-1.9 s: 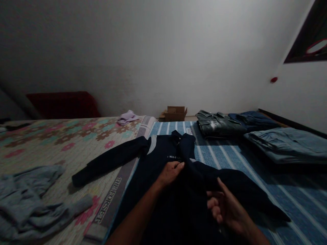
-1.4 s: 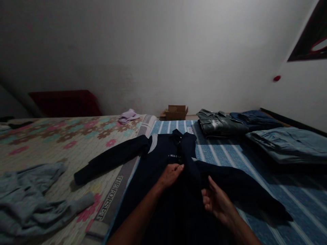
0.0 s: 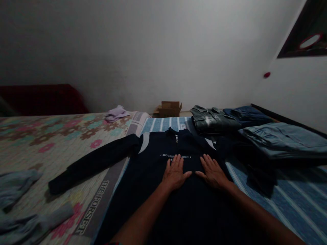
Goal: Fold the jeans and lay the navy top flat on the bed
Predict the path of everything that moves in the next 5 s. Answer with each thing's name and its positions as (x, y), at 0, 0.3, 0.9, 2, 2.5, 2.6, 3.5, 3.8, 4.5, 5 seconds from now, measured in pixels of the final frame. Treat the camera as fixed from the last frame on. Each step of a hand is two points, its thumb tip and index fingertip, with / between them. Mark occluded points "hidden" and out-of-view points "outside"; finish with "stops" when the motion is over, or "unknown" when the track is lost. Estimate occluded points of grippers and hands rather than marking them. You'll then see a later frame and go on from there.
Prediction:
right hand: (196, 172)/(201, 159) (203, 171)/(209, 160) (209, 188)/(213, 172) (230, 181)/(231, 170) (233, 176)/(234, 183) (234, 177)/(235, 183) (211, 177)/(213, 163) (196, 175)/(200, 161) (180, 173)/(184, 159) (179, 178)/(183, 162)

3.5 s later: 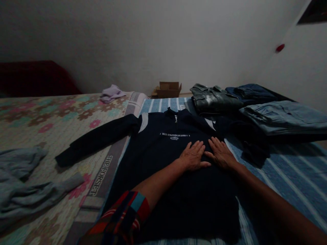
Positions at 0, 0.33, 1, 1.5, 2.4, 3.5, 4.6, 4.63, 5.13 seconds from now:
left hand: (212, 165)/(205, 147) (192, 153)/(184, 140) (177, 152)/(168, 141) (173, 154)/(162, 145) (137, 124)/(139, 124) (157, 133)/(155, 127) (157, 138)/(155, 130) (156, 138)/(155, 130) (155, 141)/(155, 134)
right hand: (206, 152)/(209, 141) (192, 151)/(197, 139) (178, 149)/(181, 137) (177, 153)/(180, 140) (178, 154)/(180, 141) (168, 156)/(171, 142) unknown

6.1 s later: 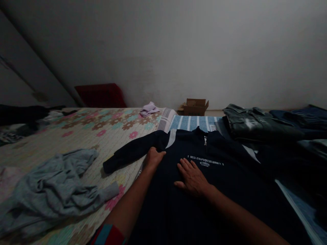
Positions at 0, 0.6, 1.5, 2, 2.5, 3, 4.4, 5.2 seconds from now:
navy quarter-zip top: (203, 185) (203, 183) (205, 189) (206, 191) (206, 192) (204, 185) (202, 182) (201, 177)

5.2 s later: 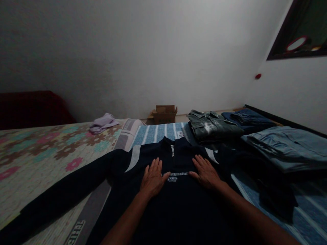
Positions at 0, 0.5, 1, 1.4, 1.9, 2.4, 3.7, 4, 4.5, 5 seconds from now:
left hand: (168, 173)/(160, 163) (198, 165)/(196, 157) (198, 167)/(196, 159) (197, 166)/(197, 156) (202, 168)/(198, 157) (202, 168)/(199, 158) (203, 168)/(197, 157) (202, 168)/(198, 157) (201, 167)/(198, 156) (194, 158)/(195, 154)
right hand: (190, 172)/(193, 161) (205, 145)/(205, 150) (197, 152)/(199, 151) (199, 149)/(198, 150) (193, 143)/(199, 151) (184, 140)/(187, 143) (184, 140)/(183, 134) (186, 143)/(181, 139) (197, 157)/(197, 156) (196, 166)/(196, 158)

